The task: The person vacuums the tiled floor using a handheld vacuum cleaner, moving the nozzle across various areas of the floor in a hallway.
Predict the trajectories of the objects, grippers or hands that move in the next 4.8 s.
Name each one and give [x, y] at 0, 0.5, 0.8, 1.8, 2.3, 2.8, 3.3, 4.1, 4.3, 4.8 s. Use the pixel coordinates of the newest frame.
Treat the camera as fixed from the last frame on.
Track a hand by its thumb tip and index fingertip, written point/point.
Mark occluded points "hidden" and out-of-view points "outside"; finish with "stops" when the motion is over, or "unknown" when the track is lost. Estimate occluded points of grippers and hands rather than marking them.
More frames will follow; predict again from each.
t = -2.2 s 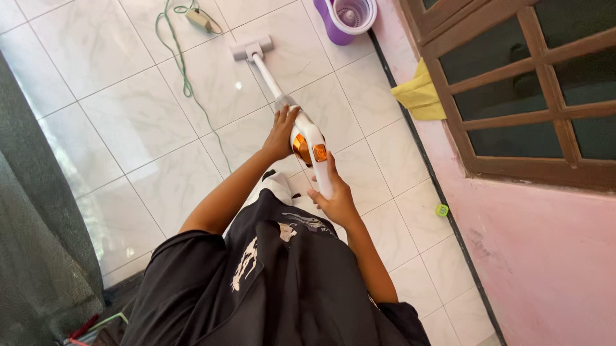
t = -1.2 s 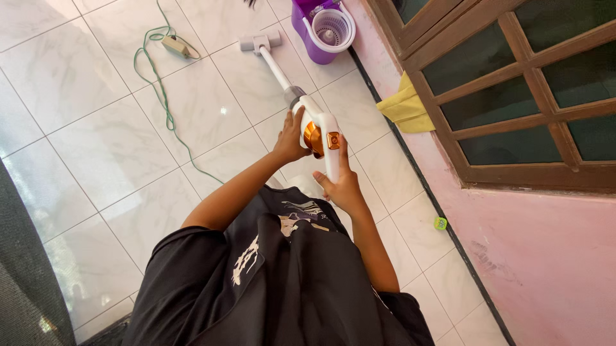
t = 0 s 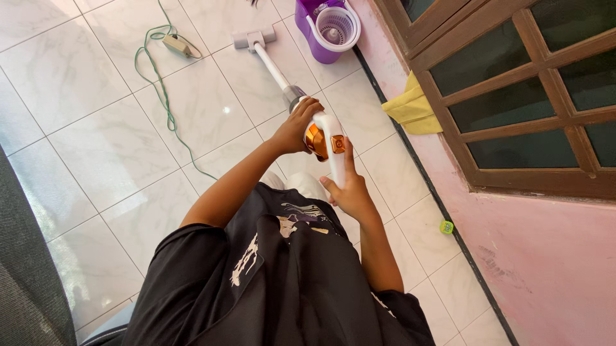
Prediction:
white and orange stick vacuum cleaner: [301, 106] [310, 117] [311, 118] [312, 122] [324, 125] [324, 124] [325, 136] [329, 127] [329, 119] [316, 103]
left hand: [311, 153]/[323, 109] [317, 165]/[334, 120] [317, 166]/[335, 122] [317, 167]/[333, 119] [324, 170]/[347, 125] [324, 167]/[344, 124] [323, 179]/[348, 136] [337, 171]/[354, 127] [335, 160]/[351, 118] [340, 142]/[344, 100]
right hand: [323, 180]/[351, 138] [333, 191]/[364, 147] [334, 192]/[366, 151] [331, 195]/[362, 152] [345, 198]/[379, 156] [345, 197]/[379, 154] [343, 212]/[381, 169] [361, 209]/[393, 153] [367, 198]/[392, 141] [372, 175]/[388, 116]

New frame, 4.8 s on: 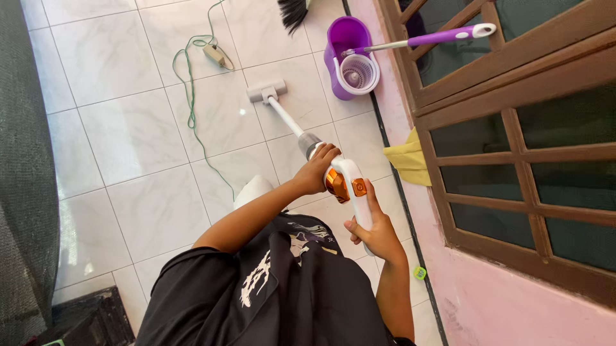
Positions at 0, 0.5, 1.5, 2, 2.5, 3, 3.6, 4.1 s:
white and orange stick vacuum cleaner: [317, 153] [279, 56] outside outside outside outside outside outside
left hand: [330, 185]/[341, 153] [293, 104]/[302, 67] outside outside outside outside outside outside
right hand: [346, 223]/[369, 179] [297, 120]/[324, 81] outside outside outside outside outside outside

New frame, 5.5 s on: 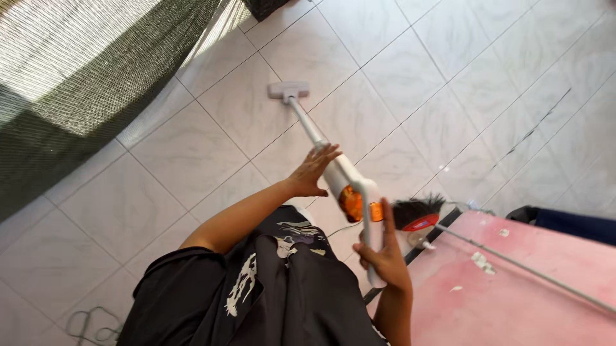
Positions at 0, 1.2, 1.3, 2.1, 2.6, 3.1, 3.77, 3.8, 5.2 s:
white and orange stick vacuum cleaner: [329, 160] [245, 2] outside outside [252, 82] [289, 130] [270, 137] [265, 139] [165, 135]
left hand: [326, 198]/[341, 152] [283, 59]/[261, 9] [288, 52]/outside [290, 3]/outside [276, 79]/[240, 77] [277, 121]/[270, 117] [274, 121]/[249, 122] [280, 116]/[242, 124] [214, 100]/[155, 108]
right hand: [355, 248]/[386, 200] [306, 30]/outside [316, 14]/outside outside [331, 26]/[275, 18] [366, 83]/[313, 72] [344, 97]/[284, 94] [338, 98]/[279, 94] [215, 88]/[152, 84]

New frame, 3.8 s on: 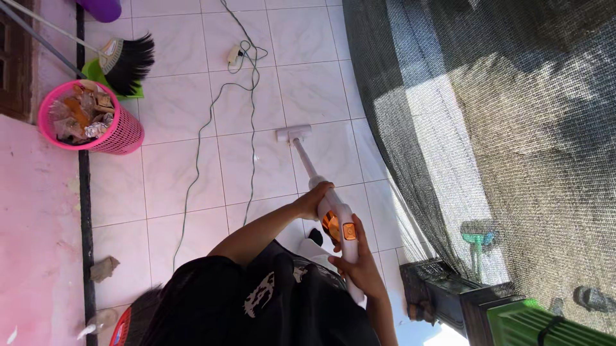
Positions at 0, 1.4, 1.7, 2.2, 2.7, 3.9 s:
white and orange stick vacuum cleaner: [323, 192] [360, 130] [350, 87] [353, 56] [365, 7] outside
left hand: [330, 219]/[339, 186] [364, 178]/[378, 138] [355, 136]/[364, 96] [361, 108]/[373, 66] [373, 57]/[384, 16] outside
right hand: [330, 261]/[355, 214] [378, 173]/[397, 139] [374, 127]/[387, 96] [382, 88]/[397, 65] [404, 19]/[415, 7] outside

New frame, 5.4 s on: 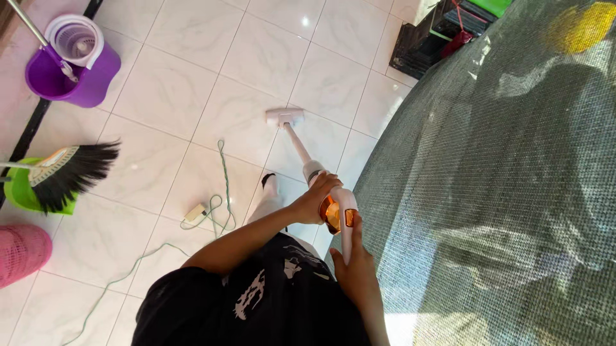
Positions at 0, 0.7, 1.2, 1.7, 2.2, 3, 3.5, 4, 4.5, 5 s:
white and orange stick vacuum cleaner: [319, 180] [318, 71] [325, 50] outside outside outside outside outside outside outside
left hand: [324, 222]/[342, 186] [318, 118]/[337, 84] [329, 102]/[348, 67] [334, 37]/[347, 2] [370, 4]/outside outside outside outside outside outside
right hand: [332, 251]/[361, 213] [327, 124]/[354, 94] [337, 96]/[367, 62] [345, 30]/outside outside outside outside outside outside outside

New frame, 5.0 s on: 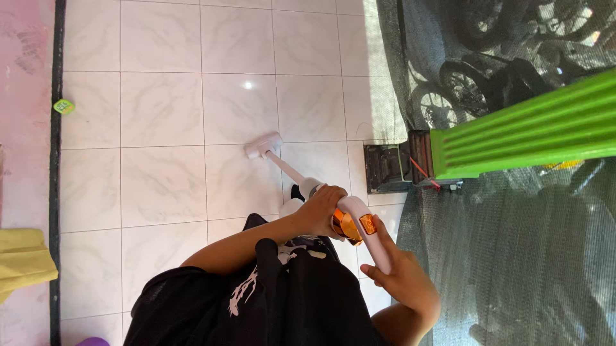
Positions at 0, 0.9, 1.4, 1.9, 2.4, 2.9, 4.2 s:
white and orange stick vacuum cleaner: [318, 193] [285, 241] [337, 342] [342, 304] [318, 331] outside outside
left hand: [342, 240]/[346, 196] [298, 275]/[311, 242] outside [337, 326]/[365, 313] outside/[349, 328] outside/[285, 339] outside
right hand: [361, 267]/[374, 215] [309, 324]/[331, 277] outside outside outside outside outside

